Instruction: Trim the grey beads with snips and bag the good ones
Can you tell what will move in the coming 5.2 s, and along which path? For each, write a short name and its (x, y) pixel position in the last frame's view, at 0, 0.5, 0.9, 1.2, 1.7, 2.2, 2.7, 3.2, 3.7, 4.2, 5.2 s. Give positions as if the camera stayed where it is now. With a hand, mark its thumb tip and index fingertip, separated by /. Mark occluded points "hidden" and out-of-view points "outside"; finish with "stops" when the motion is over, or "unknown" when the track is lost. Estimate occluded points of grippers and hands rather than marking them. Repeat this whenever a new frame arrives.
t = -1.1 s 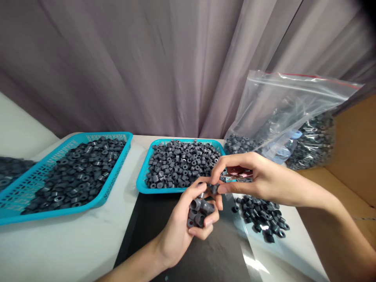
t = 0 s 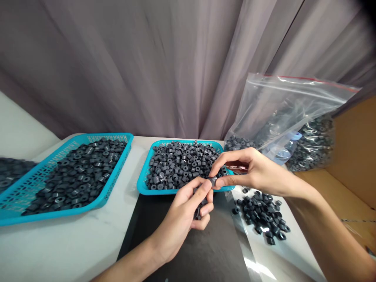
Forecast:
small red-handled snips: (236, 168) (239, 163) (235, 168) (231, 169) (231, 167) (235, 162) (228, 170) (229, 174) (227, 176) (234, 166) (265, 169)
handful of grey beads: (200, 206) (197, 199) (200, 202) (199, 202) (199, 200) (197, 197) (195, 195) (195, 195) (197, 204) (198, 208) (275, 69)
left hand: (213, 180)/(211, 197) (214, 182)/(213, 189) (206, 174)/(212, 189) (207, 176)/(212, 188) (206, 177)/(210, 187) (207, 177)/(206, 189) (202, 173)/(215, 184) (198, 173)/(213, 178) (198, 180)/(215, 187) (199, 177)/(211, 193) (292, 84)/(297, 76)
right hand: (218, 186)/(213, 178) (220, 180)/(216, 175) (218, 185)/(213, 179) (214, 186)/(208, 183) (213, 183)/(208, 180) (217, 172)/(215, 171) (212, 181)/(201, 174) (213, 182)/(203, 173) (213, 187)/(202, 185) (218, 172)/(212, 171) (261, 176)/(247, 170)

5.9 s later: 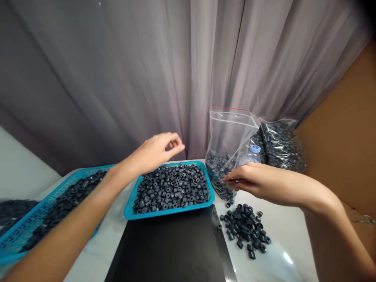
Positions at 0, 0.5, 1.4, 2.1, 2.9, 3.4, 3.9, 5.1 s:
small red-handled snips: (230, 182) (214, 192) (201, 184) (201, 182) (199, 184) (200, 181) (202, 186) (202, 185)
handful of grey beads: hidden hidden hidden (159, 170) (162, 180) (179, 192) (181, 199) (185, 203)
left hand: (185, 147)/(182, 149) (181, 198)/(179, 170) (172, 173)/(173, 179) (163, 164)/(158, 169) (167, 172)/(169, 173) (178, 177)/(190, 180) (179, 179)/(194, 181) (187, 190)/(198, 190)
right hand: (232, 185)/(226, 189) (214, 196)/(215, 202) (195, 185)/(196, 186) (196, 182)/(194, 185) (194, 184)/(191, 187) (187, 186)/(185, 184) (190, 195)/(184, 194) (190, 191)/(189, 191)

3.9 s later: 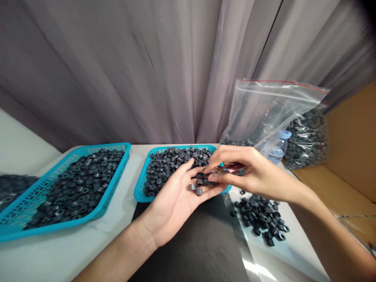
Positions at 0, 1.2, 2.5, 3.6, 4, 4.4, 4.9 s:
small red-handled snips: (230, 169) (225, 168) (230, 183) (234, 171) (231, 171) (227, 175) (234, 168)
handful of grey beads: (200, 183) (202, 187) (202, 189) stops
left hand: (196, 160)/(215, 163) (204, 173)/(217, 173) (200, 168)/(216, 174) (205, 175)/(219, 175) (209, 185)/(224, 175) (201, 173)/(216, 174) (205, 174)/(221, 174)
right hand: (213, 179)/(206, 177) (211, 174)/(208, 174) (215, 196)/(209, 197) (218, 179)/(215, 182) (216, 179)/(213, 180) (215, 182)/(211, 185) (224, 171)/(210, 171)

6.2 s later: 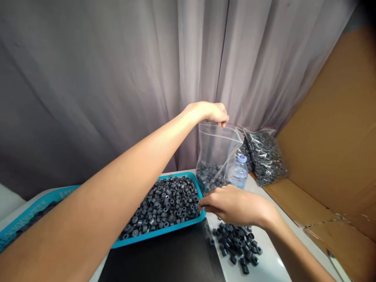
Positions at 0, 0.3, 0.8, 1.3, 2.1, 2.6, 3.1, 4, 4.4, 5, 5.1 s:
small red-handled snips: (206, 207) (207, 208) (199, 213) (175, 213) (180, 207) (179, 207) (183, 213) (182, 198) (188, 197) (180, 211) (181, 210)
handful of grey beads: hidden hidden hidden hidden (163, 208) (162, 223) (165, 226) (150, 236) (150, 230) stops
left hand: (227, 122)/(227, 125) (235, 128)/(229, 131) (157, 193)/(156, 196) (155, 218)/(157, 214) (164, 205)/(164, 202) (162, 208)/(173, 211) (165, 208)/(177, 214) (159, 220)/(167, 234) (160, 213)/(166, 225) (162, 218)/(166, 226) (162, 217)/(167, 225)
right hand: (208, 208)/(207, 214) (210, 208)/(204, 215) (200, 213)/(200, 220) (169, 217)/(169, 203) (169, 208)/(167, 201) (170, 210)/(164, 205) (172, 223)/(165, 202) (175, 199)/(173, 199) (179, 198)/(177, 197) (165, 220)/(167, 212) (167, 218)/(168, 211)

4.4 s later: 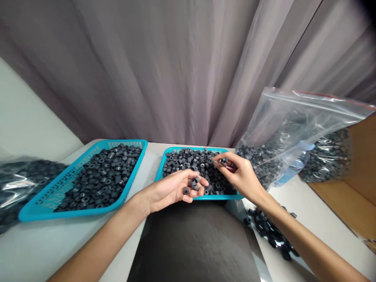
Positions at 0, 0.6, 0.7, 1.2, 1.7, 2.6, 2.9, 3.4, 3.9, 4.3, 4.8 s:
small red-handled snips: (228, 165) (226, 175) (228, 174) (229, 174) (229, 176) (228, 173) (230, 173) (226, 177) (230, 181) (234, 179) (238, 176)
handful of grey beads: (192, 186) (196, 185) (197, 185) (200, 187) (200, 189) (202, 183) (200, 180) (202, 182) (204, 186) (206, 183) (203, 187)
left hand: (201, 173)/(207, 185) (208, 178)/(212, 186) (208, 177)/(213, 185) (209, 183)/(219, 183) (213, 180)/(219, 189) (215, 182)/(216, 193) (215, 179)/(212, 193) (216, 182)/(213, 195) (217, 176)/(216, 192) (220, 181)/(217, 190) (213, 177)/(217, 185)
right hand: (218, 164)/(215, 163) (211, 180)/(210, 174) (213, 178)/(211, 173) (218, 180)/(213, 175) (217, 182)/(214, 178) (217, 179)/(216, 178) (219, 174)/(220, 175) (227, 178)/(222, 179) (232, 181)/(220, 174) (224, 182)/(216, 178) (223, 183)/(215, 175)

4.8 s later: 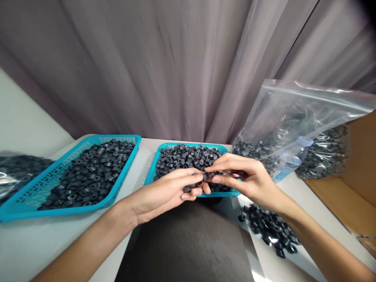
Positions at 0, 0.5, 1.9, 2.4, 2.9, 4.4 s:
small red-handled snips: (231, 174) (228, 180) hidden (197, 236) (202, 244) (205, 248)
handful of grey beads: (194, 186) (199, 188) outside hidden hidden hidden
left hand: (205, 175)/(209, 183) (204, 175)/(212, 183) outside/(338, 9) (323, 70)/(308, 85) (225, 146)/(219, 146) (212, 135)/(207, 146)
right hand: (216, 182)/(207, 173) (211, 189)/(203, 173) (195, 235)/(201, 230) (199, 239)/(200, 231) (205, 249)/(205, 242) (214, 252)/(204, 242)

